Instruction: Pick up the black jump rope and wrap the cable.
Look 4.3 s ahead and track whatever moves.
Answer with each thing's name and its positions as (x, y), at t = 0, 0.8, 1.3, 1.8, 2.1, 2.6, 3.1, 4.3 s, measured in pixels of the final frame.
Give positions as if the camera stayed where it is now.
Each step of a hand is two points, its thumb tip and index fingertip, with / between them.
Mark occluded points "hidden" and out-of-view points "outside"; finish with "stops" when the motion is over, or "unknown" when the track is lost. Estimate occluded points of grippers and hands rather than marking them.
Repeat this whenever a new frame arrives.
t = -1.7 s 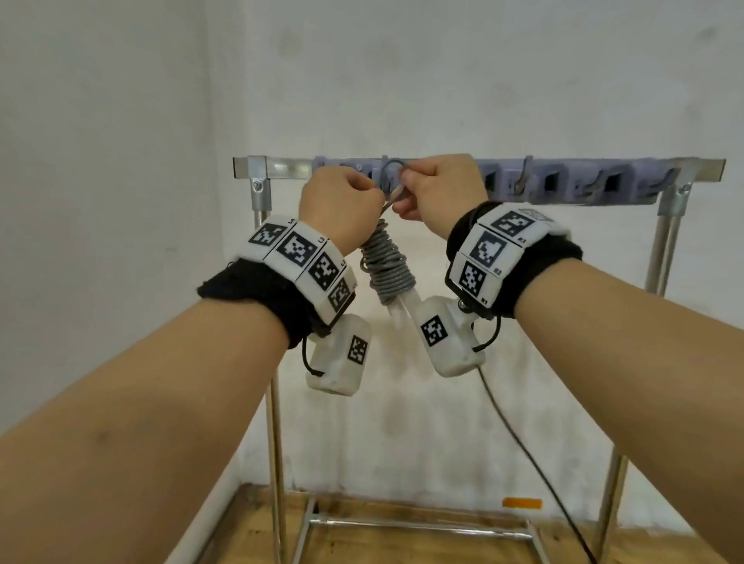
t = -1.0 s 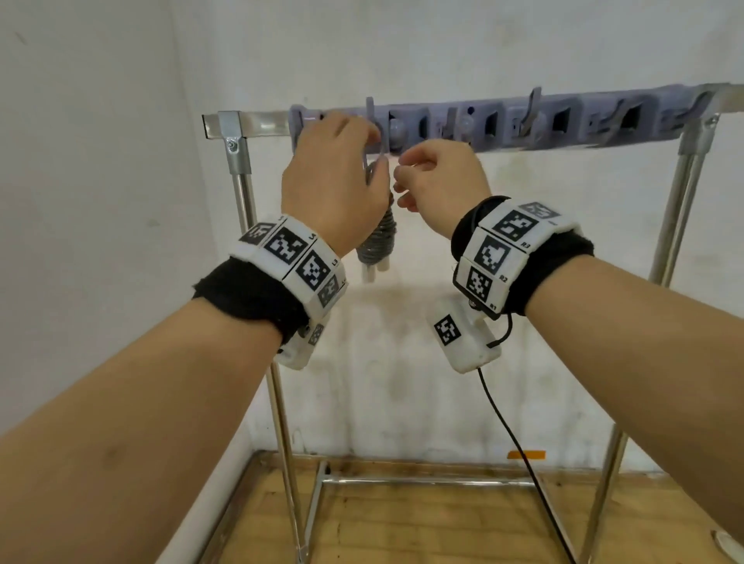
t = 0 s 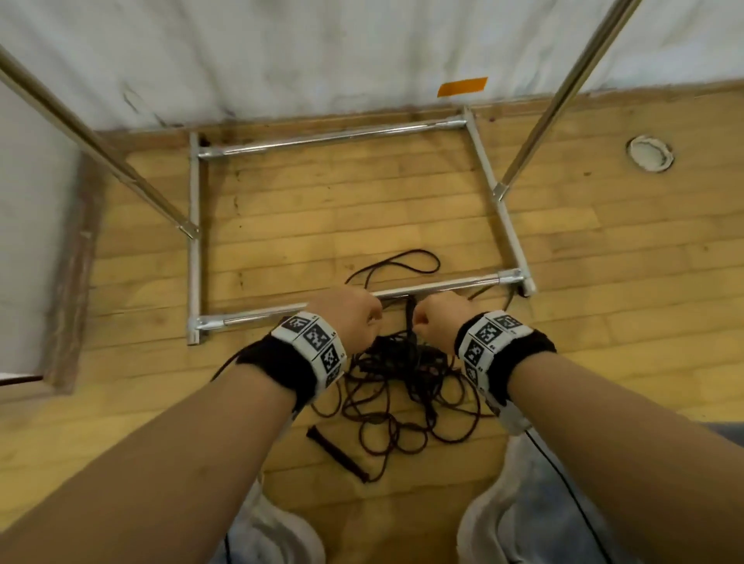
black jump rope: (405, 347) (388, 345) (397, 352) (473, 414) (443, 324) (436, 261) (436, 289) (446, 239)
left hand: (383, 319)/(380, 319) (369, 345)/(379, 346) (368, 133)/(365, 139) unknown
right hand: (413, 325)/(415, 330) (394, 348)/(392, 334) (384, 196)/(389, 250) (341, 127)/(397, 242) outside outside/(413, 30) (418, 182)/(409, 218) outside/(509, 9)

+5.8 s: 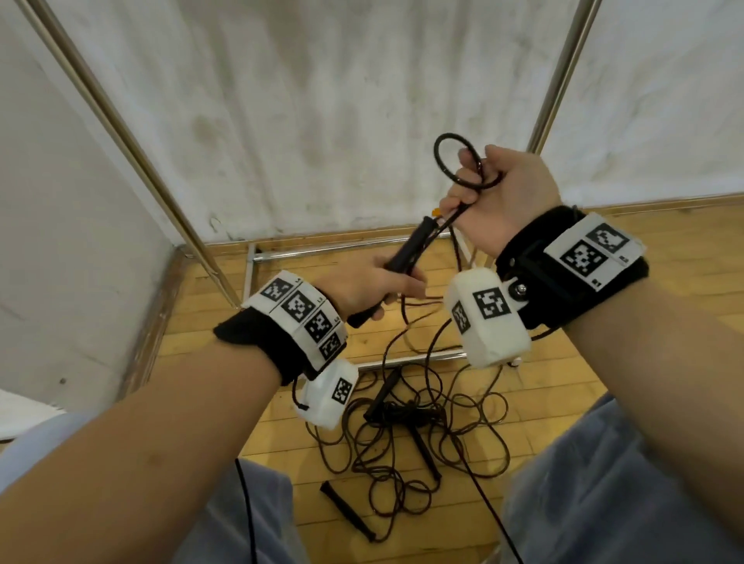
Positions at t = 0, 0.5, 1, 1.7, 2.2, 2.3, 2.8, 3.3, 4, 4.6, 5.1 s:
black jump rope: (407, 258) (353, 228) (333, 223) (361, 228) (334, 229) (363, 234) (365, 226) (376, 266) (378, 242) (377, 242) (378, 223)
left hand: (421, 290)/(422, 286) (368, 206)/(367, 209) (345, 171)/(347, 202) (374, 208)/(374, 212) (352, 187)/(352, 207) (396, 245)/(386, 240) (384, 239)/(381, 242) (377, 216)/(369, 232) (385, 265)/(387, 262) (376, 275)/(371, 272) (372, 256)/(366, 244)
right hand: (478, 149)/(463, 155) (422, 237)/(408, 234) (391, 239)/(383, 259) (398, 263)/(387, 252) (393, 227)/(388, 245) (417, 184)/(409, 201) (444, 198)/(436, 194) (401, 236)/(394, 249) (417, 206)/(437, 244) (417, 205)/(400, 209) (421, 167)/(420, 211)

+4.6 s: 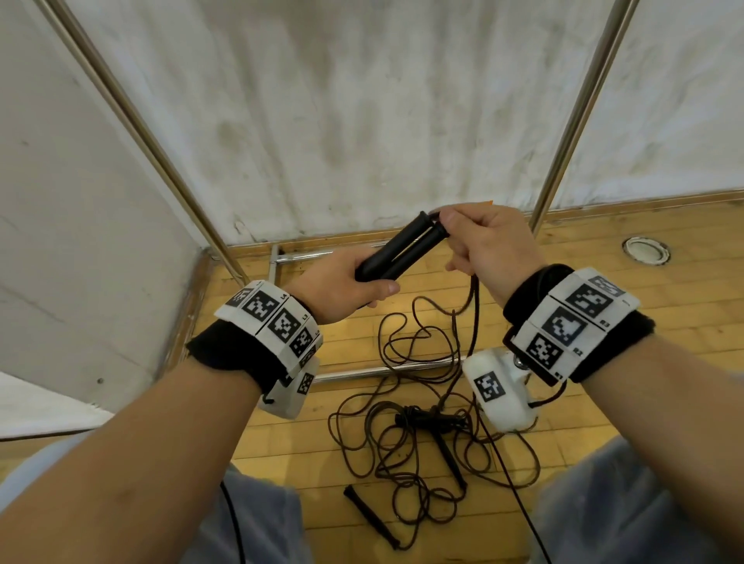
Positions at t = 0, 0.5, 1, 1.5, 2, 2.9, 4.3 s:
black jump rope: (401, 249) (402, 229) (368, 179) (361, 180) (320, 174) (412, 285) (373, 197)
left hand: (401, 282)/(395, 280) (396, 264)/(390, 251) (396, 210)/(383, 209) (376, 187)/(380, 191) (346, 181)/(344, 186) (386, 307)/(392, 295) (379, 238)/(367, 216)
right hand: (444, 209)/(425, 214) (448, 170)/(447, 217) (420, 211)/(403, 232) (387, 246)/(377, 286) (373, 283)/(379, 317) (407, 234)/(421, 246) (397, 266)/(400, 282)

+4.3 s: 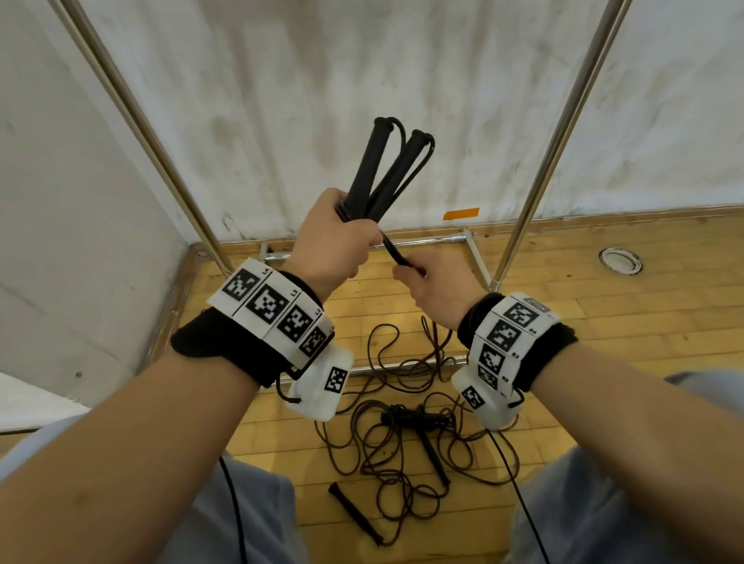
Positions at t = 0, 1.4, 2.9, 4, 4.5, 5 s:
black jump rope: (372, 195) (413, 289) (373, 227) (408, 302) (419, 252) (410, 216)
left hand: (377, 234)/(366, 213) (390, 302)/(392, 290) (362, 243)/(355, 227) (388, 309)/(393, 291) (417, 275)/(416, 262) (411, 235)/(405, 205)
right hand: (392, 263)/(393, 279) (421, 223)/(428, 241) (390, 268)/(408, 296) (419, 228)/(424, 255) (435, 254)/(438, 264) (418, 240)/(402, 254)

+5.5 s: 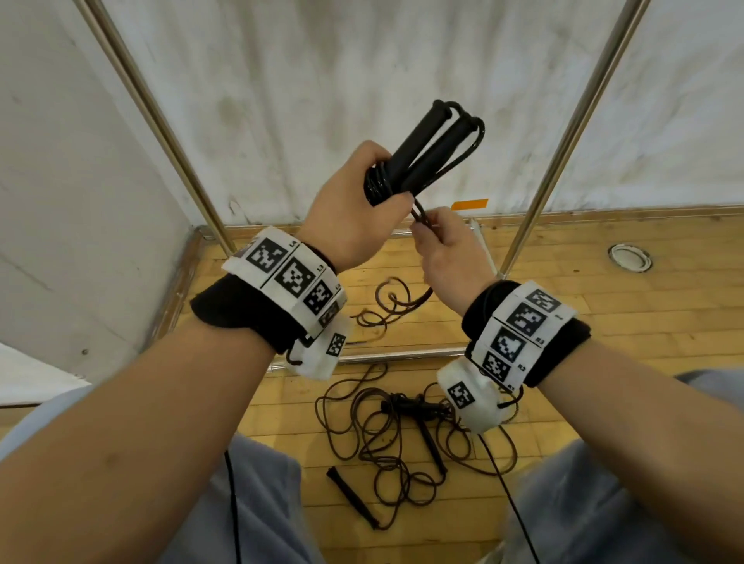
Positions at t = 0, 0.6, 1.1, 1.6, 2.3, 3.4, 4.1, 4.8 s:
black jump rope: (407, 169) (397, 212) (397, 222) (410, 275) (427, 274) (424, 199) (400, 180) (406, 226)
left hand: (407, 192)/(396, 171) (387, 233)/(385, 201) (384, 240)/(372, 222) (431, 281)/(416, 270) (417, 280)/(418, 265) (422, 206)/(415, 210) (395, 193)/(385, 166) (398, 241)/(388, 221)
right hand: (413, 221)/(406, 228) (409, 230)/(405, 263) (406, 239)/(412, 275) (412, 245)/(415, 272) (429, 228)/(446, 258) (416, 237)/(406, 247) (409, 210)/(407, 233) (412, 242)/(410, 272)

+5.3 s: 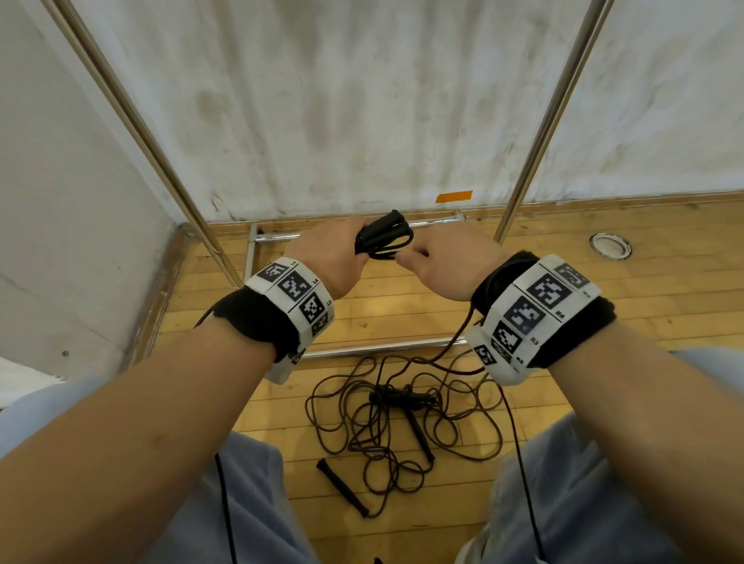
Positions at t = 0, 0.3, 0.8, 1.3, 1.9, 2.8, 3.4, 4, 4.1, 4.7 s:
black jump rope: (377, 236) (398, 267) (416, 281) (418, 233) (401, 189) (370, 179) (375, 215) (414, 272) (417, 272) (418, 235)
left hand: (366, 248)/(366, 230) (406, 281)/(387, 263) (414, 284)/(398, 285) (414, 248)/(419, 245) (392, 199)/(392, 196) (373, 183)/(376, 174) (371, 225)/(355, 212) (428, 285)/(412, 272) (427, 285)/(412, 276) (418, 249)/(415, 243)
right hand: (396, 247)/(424, 274) (403, 229)/(411, 256) (397, 218)/(431, 245) (422, 229)/(417, 239) (395, 227)/(389, 246) (402, 214)/(400, 245) (388, 232)/(400, 263) (406, 217)/(416, 234) (410, 214)/(419, 229) (421, 215)/(428, 242)

